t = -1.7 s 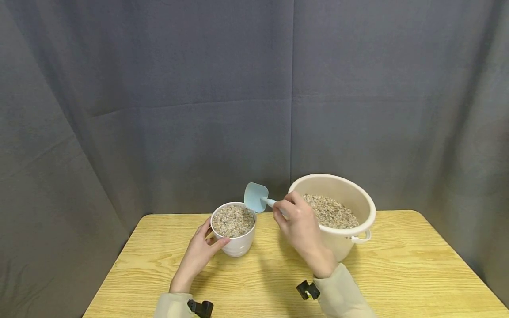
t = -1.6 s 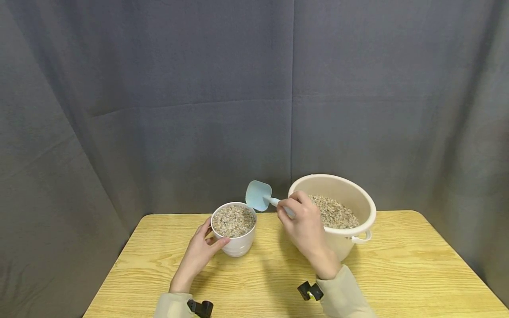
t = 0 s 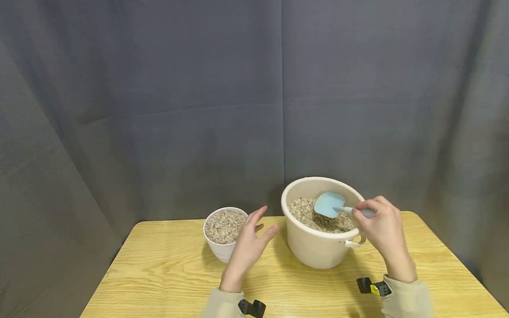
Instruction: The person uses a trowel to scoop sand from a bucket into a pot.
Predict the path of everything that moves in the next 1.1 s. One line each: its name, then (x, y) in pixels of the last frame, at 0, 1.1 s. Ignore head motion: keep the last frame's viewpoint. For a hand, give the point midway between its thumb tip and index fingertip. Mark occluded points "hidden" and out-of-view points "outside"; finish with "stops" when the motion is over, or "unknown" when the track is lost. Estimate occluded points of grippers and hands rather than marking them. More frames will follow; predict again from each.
light blue plastic trowel: (338, 208) (348, 214)
left hand: (272, 212) (289, 211)

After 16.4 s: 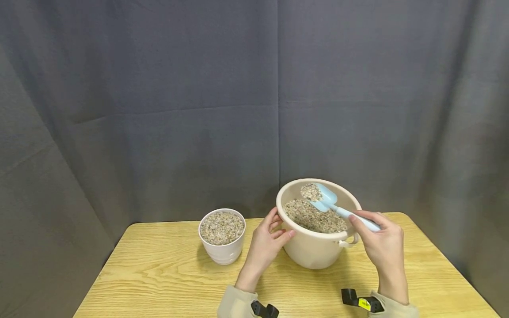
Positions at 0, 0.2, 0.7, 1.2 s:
light blue plastic trowel: (331, 205) (330, 205) (323, 202) (293, 202)
left hand: (286, 213) (284, 215) (276, 217) (244, 218)
right hand: (348, 211) (346, 211) (338, 208) (310, 209)

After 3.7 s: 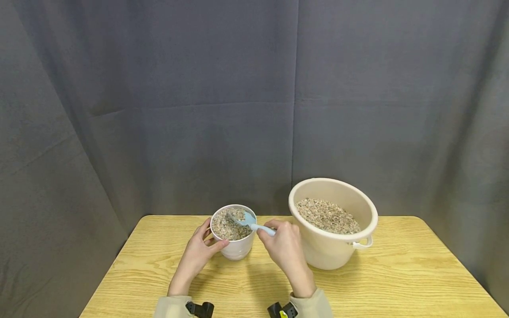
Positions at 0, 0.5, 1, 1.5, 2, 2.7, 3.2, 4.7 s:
light blue plastic trowel: (251, 224) (251, 223) (253, 222) (253, 222) (254, 219) (254, 219) (253, 219) (314, 196)
right hand: (262, 224) (262, 224) (266, 221) (269, 222) (272, 221) (271, 219) (270, 219) (326, 197)

